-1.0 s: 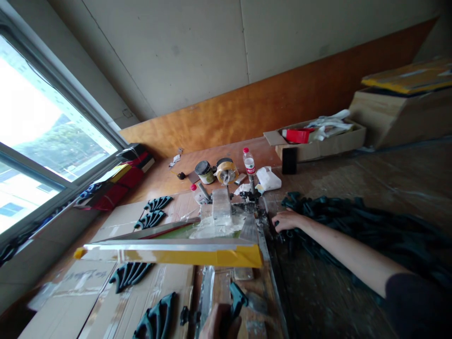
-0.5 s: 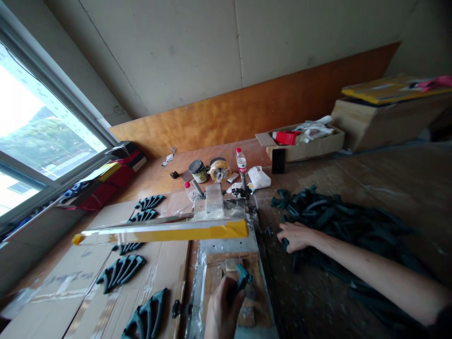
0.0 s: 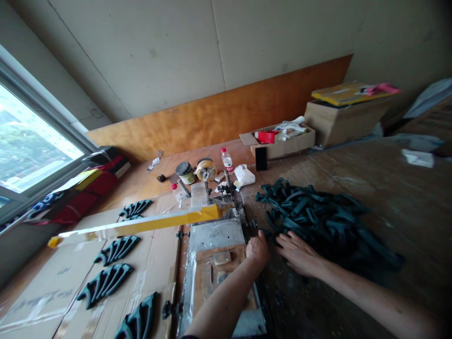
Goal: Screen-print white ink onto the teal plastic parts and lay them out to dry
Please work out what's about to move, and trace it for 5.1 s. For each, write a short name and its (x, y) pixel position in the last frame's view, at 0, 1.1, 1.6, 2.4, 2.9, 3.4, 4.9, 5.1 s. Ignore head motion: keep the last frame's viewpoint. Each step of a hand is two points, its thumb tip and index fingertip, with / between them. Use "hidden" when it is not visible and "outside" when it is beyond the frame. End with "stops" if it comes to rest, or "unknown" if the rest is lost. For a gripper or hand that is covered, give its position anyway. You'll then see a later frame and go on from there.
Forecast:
teal plastic handle part: hidden (216, 269) (221, 269) hidden hidden hidden (201, 305) (200, 306)
screen-printing frame with green mesh: (152, 219) (152, 219) (155, 231) (206, 281) (201, 284) (197, 289) (173, 218) (173, 218)
small squeegee: hidden hidden hidden (209, 237) (220, 275) (202, 240) hidden hidden
left hand: (265, 246)/(259, 232) (162, 276)/(168, 272) (104, 232)/(136, 234) (174, 288)/(178, 273) (172, 289)/(177, 275) (168, 289)/(173, 273) (204, 325)/outside (204, 327)/outside
right hand: (288, 262)/(274, 250) (227, 272)/(216, 269) (212, 313)/(208, 291) (219, 245)/(220, 245) (225, 281)/(221, 289) (209, 254)/(202, 242) outside outside

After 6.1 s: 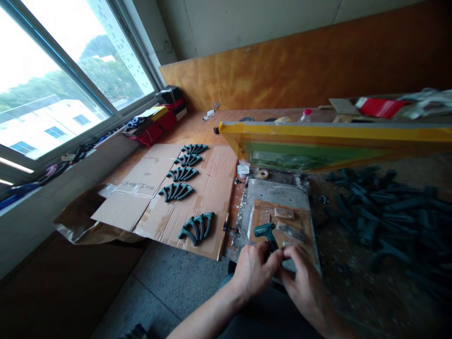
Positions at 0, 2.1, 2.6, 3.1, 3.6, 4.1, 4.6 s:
teal plastic handle part: (269, 236) hidden hidden hidden (280, 231) (289, 237) (302, 255)
white wiping cloth: hidden hidden (343, 173) (346, 201) (335, 203) (345, 228) (312, 226)

